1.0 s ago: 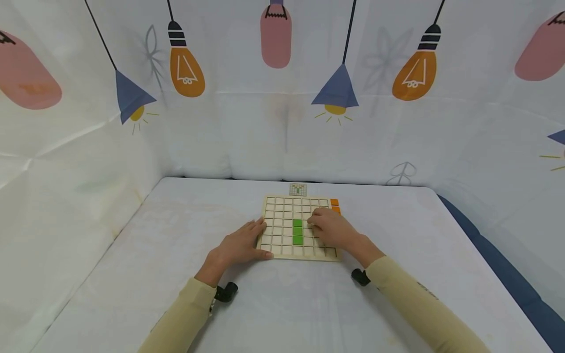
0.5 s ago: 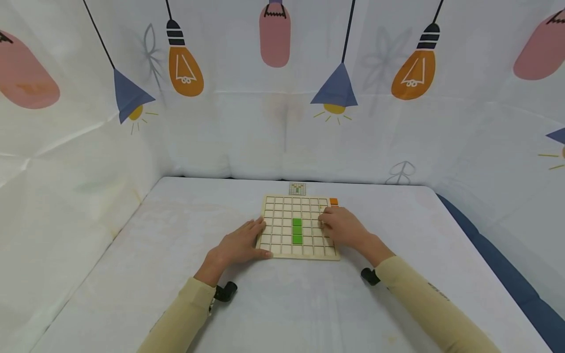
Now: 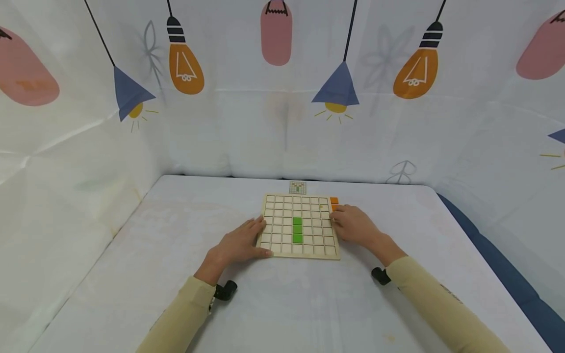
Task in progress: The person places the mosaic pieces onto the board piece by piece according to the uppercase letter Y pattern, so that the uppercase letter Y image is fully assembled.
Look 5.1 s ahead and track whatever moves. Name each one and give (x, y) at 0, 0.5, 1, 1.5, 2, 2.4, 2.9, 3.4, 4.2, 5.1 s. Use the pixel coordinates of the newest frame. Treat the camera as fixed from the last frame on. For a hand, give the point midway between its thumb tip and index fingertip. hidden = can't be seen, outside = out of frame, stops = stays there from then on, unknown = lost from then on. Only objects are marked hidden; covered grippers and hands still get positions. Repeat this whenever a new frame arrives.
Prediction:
orange square mosaic tile: hidden (345, 238) (345, 236) (347, 236) (346, 236) (346, 234) (342, 231) (334, 229) (322, 224) (314, 220)
right hand: (334, 223) (342, 228) (345, 239) (347, 241) (347, 241) (347, 239) (342, 236) (334, 234) (322, 229) (314, 224)

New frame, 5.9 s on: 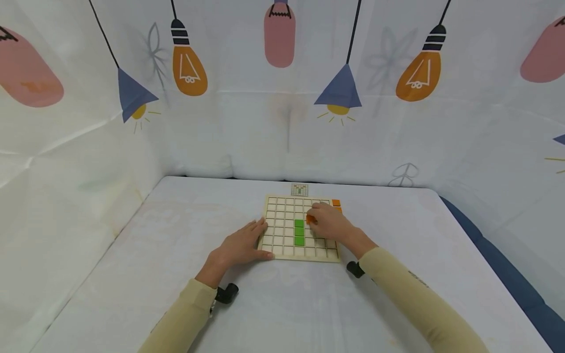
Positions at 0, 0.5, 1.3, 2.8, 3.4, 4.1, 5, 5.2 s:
orange square mosaic tile: (311, 219) (304, 215) (292, 214) stops
right hand: (310, 222) (303, 219) (293, 218) (289, 217) (293, 218) (307, 219) (324, 218) (329, 218)

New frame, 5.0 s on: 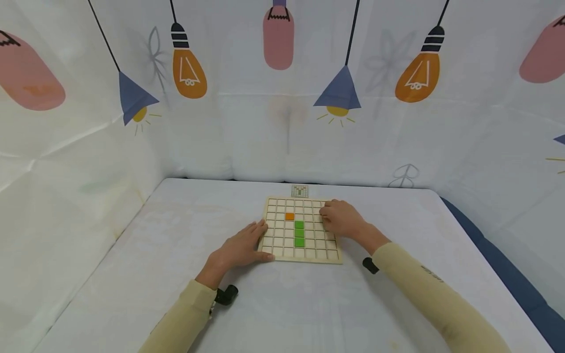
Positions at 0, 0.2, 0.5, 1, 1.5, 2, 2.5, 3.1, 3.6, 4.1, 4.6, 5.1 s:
orange square mosaic tile: (339, 219) (339, 219) (339, 219) (339, 219) (340, 218) (341, 217) (342, 217) (343, 218) (342, 218) (338, 216) (333, 216) (326, 214)
right hand: (324, 219) (328, 219) (334, 221) (339, 223) (340, 220) (342, 220) (345, 221) (346, 222) (345, 221) (340, 219) (334, 219) (328, 217)

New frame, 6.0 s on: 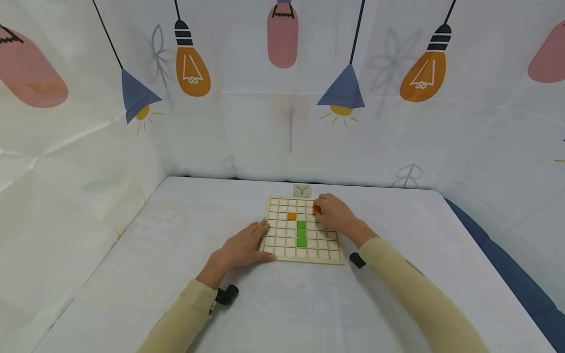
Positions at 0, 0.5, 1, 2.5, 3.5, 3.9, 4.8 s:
orange square mosaic tile: (316, 209) (309, 207) (301, 206) (284, 206) stops
right hand: (318, 213) (310, 211) (302, 211) (284, 209) (283, 210) (283, 212) (294, 215)

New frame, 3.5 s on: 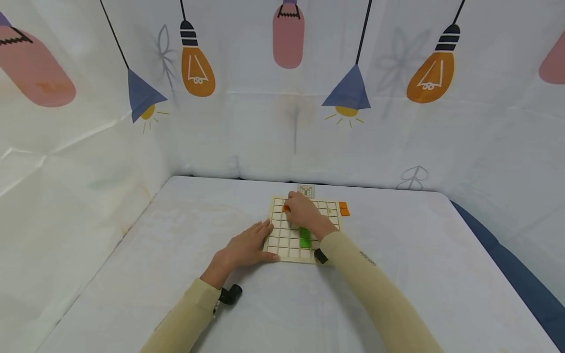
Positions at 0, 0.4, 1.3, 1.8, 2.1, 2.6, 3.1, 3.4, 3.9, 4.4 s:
right hand: (286, 211) (287, 212) (297, 216) (311, 217) (318, 217) (331, 216) (342, 218) (345, 218) stops

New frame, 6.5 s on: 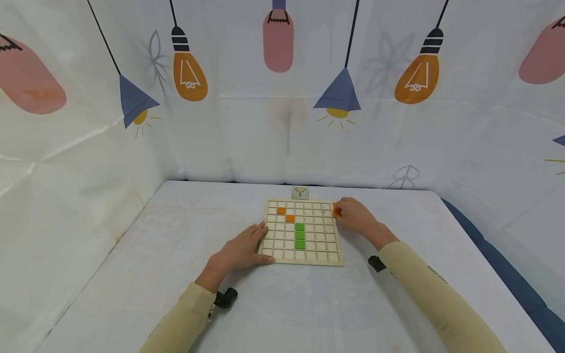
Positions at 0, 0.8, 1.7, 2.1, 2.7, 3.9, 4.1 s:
orange square mosaic tile: (336, 212) (323, 213) (312, 216) stops
right hand: (340, 216) (324, 218) (313, 220) (311, 221) (310, 220) (317, 218) (322, 215)

